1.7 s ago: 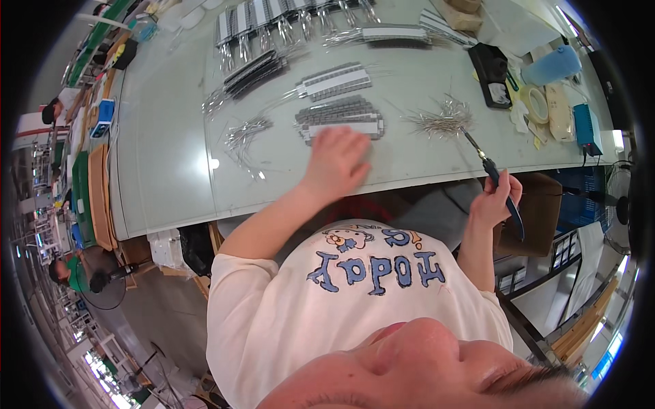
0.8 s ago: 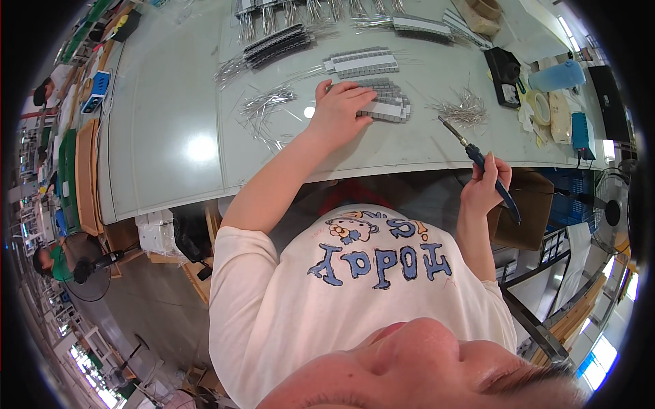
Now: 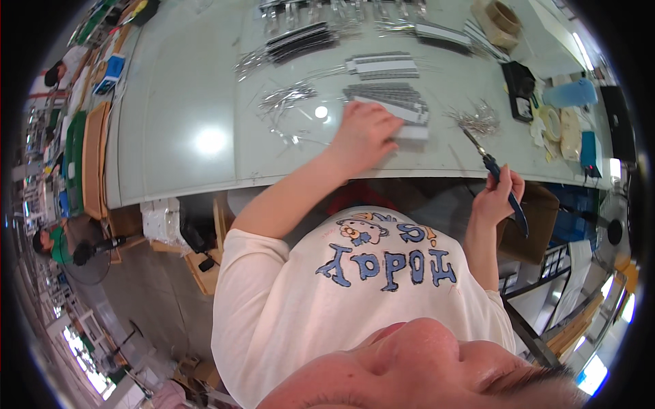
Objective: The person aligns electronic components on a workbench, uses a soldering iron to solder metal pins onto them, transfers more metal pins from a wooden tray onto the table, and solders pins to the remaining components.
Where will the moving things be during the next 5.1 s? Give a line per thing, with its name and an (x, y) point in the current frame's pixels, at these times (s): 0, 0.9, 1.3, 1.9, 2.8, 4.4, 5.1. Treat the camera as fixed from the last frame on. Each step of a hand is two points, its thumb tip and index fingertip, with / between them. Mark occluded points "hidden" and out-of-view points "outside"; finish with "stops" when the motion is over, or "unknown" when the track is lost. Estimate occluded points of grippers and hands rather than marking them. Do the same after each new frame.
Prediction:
blue soldering iron: (495, 172) (407, 174) (408, 178) (408, 175) (495, 170) (470, 177) (470, 174)
grey component strip with white band: (400, 131) (398, 155) (398, 155) (398, 155) (398, 155) (389, 145) (390, 144)
thin metal pin: hidden (343, 154) (349, 157) hidden hidden (335, 143) hidden
left hand: (391, 147)/(400, 123) (351, 187)/(342, 159) (352, 188)/(346, 163) unknown
right hand: (507, 167)/(507, 174) (406, 169)/(417, 169) (405, 171)/(416, 171) (402, 168)/(412, 169) (504, 163)/(505, 170) (468, 165)/(476, 172) (470, 160)/(475, 168)

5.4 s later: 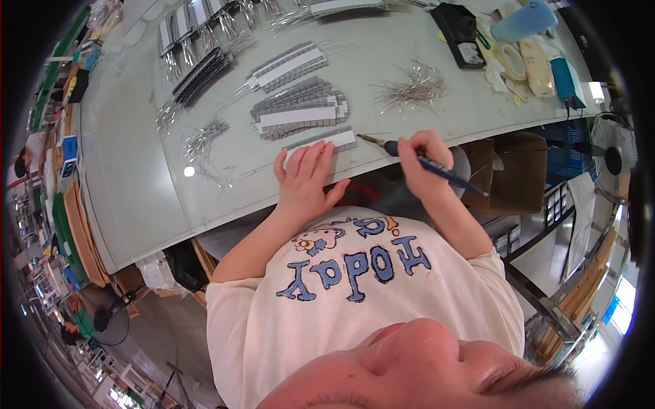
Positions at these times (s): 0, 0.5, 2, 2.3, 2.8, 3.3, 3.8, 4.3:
blue soldering iron: (411, 156) (443, 148) (458, 142) (455, 142) (448, 135) (403, 140) (345, 176) (344, 171)
grey component strip with white band: (321, 146) (337, 172) (290, 64) stops
grey component strip with white band: (298, 117) (298, 117) (298, 114) (302, 112) (327, 145) (321, 151) stops
thin metal pin: hidden hidden hidden hidden hidden (231, 171) (280, 170) (282, 170)
left hand: (345, 181)/(329, 146) (324, 189)/(329, 169) (300, 126)/(295, 98) (300, 127)/(298, 100) (327, 160)/(321, 134) (264, 191)/(239, 173) (300, 202)/(282, 174) (300, 200)/(283, 173)
right hand: (404, 139)/(416, 146) (451, 134)/(455, 141) (469, 132)/(471, 141) (466, 131)/(469, 140) (464, 127)/(465, 134) (409, 126)/(414, 132) (341, 167)/(352, 168) (335, 157)/(346, 161)

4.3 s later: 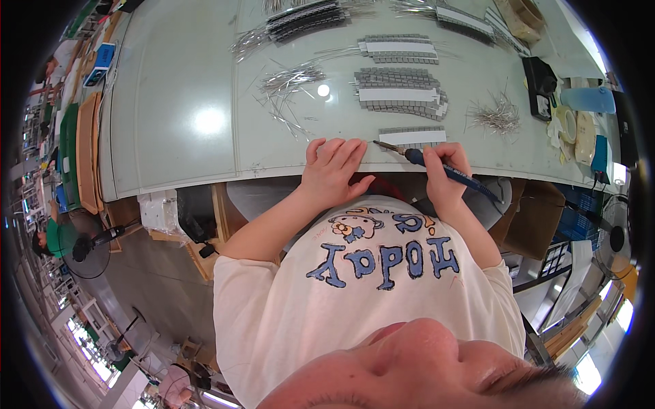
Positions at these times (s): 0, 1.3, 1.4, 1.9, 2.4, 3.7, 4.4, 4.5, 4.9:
blue soldering iron: (430, 164) (499, 182) (493, 180) (488, 179) (486, 177) (483, 176) (483, 178) (483, 179) (495, 176)
grey component strip with white band: (412, 137) (418, 137) (419, 135) (417, 138) (415, 141) (412, 144) (410, 149) stops
left hand: (367, 178)/(365, 146) (433, 171)/(443, 146) (425, 172)/(434, 145) unknown
right hand: (426, 148)/(435, 155) (505, 171)/(507, 178) (497, 170)/(502, 178) (489, 166)/(495, 175) (487, 164)/(493, 172) (485, 163)/(490, 170) (484, 164)/(489, 173) (483, 164)/(488, 173) (499, 165)/(501, 172)

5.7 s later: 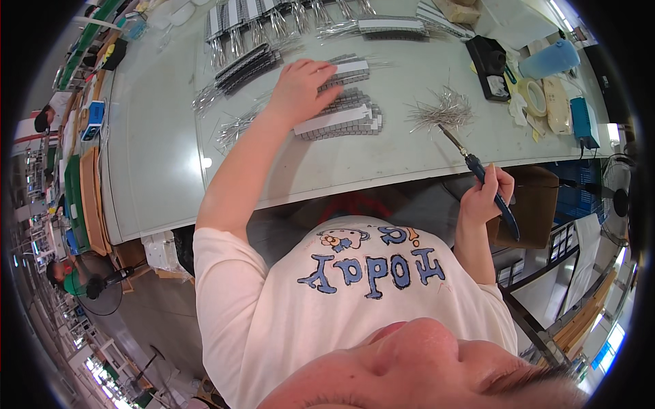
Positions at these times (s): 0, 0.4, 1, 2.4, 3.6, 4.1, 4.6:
blue soldering iron: (479, 172) (470, 169) (457, 168) (361, 187) (358, 186) (380, 184) (483, 181)
grey component strip with white band: (331, 120) (336, 113) (346, 163) stops
thin metal pin: hidden hidden hidden (302, 176) (295, 174) (289, 177) (283, 179)
left hand: (334, 90)/(334, 71) (334, 130)/(334, 106) (343, 178)/(339, 159) (316, 205)/(302, 178) (287, 202)/(270, 176) (300, 193)/(295, 172) (431, 173)/(432, 141)
right hand: (492, 167)/(494, 176) (481, 164)/(482, 171) (470, 160)/(472, 167) (354, 178)/(365, 179) (347, 177)/(360, 179) (376, 174)/(387, 173) (491, 178)/(495, 182)

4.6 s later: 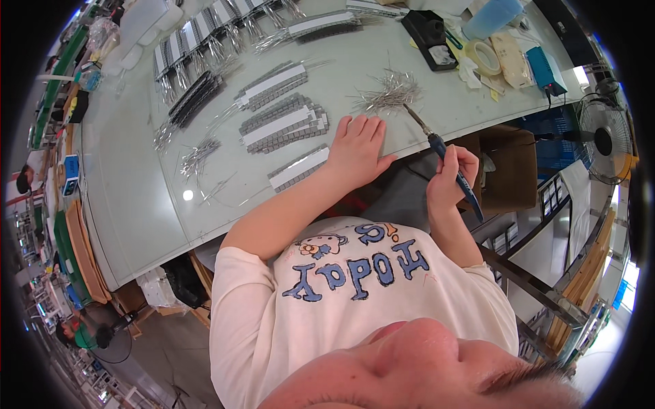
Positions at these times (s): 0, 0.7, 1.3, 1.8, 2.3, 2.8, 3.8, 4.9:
blue soldering iron: (443, 153) (396, 173) (383, 169) (382, 169) (379, 169) (379, 167) (405, 153) (409, 150)
grey component strip with white band: (301, 168) (304, 165) (299, 172) (300, 171) (301, 170) (301, 171) (300, 188) (272, 83)
left hand: (389, 158)/(382, 127) (317, 194)/(310, 170) (314, 201)/(303, 176) (316, 200)/(304, 175) (316, 199)/(304, 174) (304, 199)/(299, 177) (294, 200)/(297, 183) (279, 139)/(274, 116)
right hand: (451, 148)/(456, 152) (389, 163)/(400, 165) (375, 161)/(387, 163) (375, 161)/(387, 163) (372, 160)/(383, 163) (357, 152)/(367, 157) (411, 146)/(418, 151) (414, 139)/(419, 144)

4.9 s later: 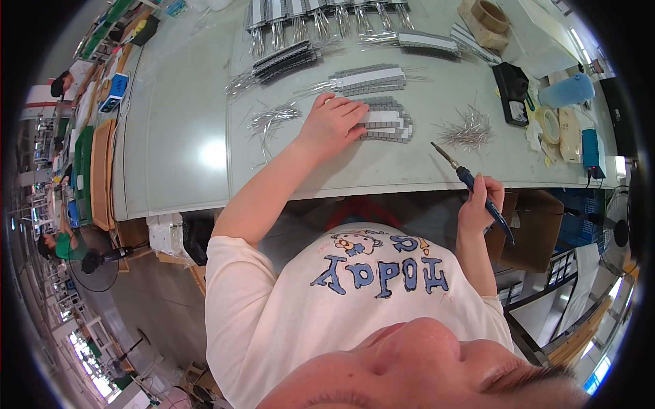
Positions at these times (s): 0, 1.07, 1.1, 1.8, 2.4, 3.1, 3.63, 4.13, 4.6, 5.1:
blue soldering iron: (471, 184) (393, 192) (393, 192) (392, 192) (398, 194) (480, 186) (489, 197) (448, 194) (445, 190) (443, 188)
grey component strip with white band: (366, 117) (379, 167) (379, 167) (379, 167) (379, 167) (366, 161) (357, 164) (364, 164) stops
left hand: (361, 131)/(366, 108) (342, 206)/(329, 178) (343, 207)/(330, 178) (348, 210)/(337, 179) (339, 208)/(335, 191) (384, 189)/(385, 161) (425, 186)/(420, 149) (378, 200)/(373, 168) stops
right hand: (478, 176)/(481, 182) (392, 184)/(401, 185) (390, 185)/(400, 186) (386, 184)/(397, 185) (395, 181)/(402, 184) (489, 177)/(490, 184) (498, 190)/(499, 195) (447, 183)/(455, 189) (442, 177)/(451, 184) (440, 176)/(449, 183)

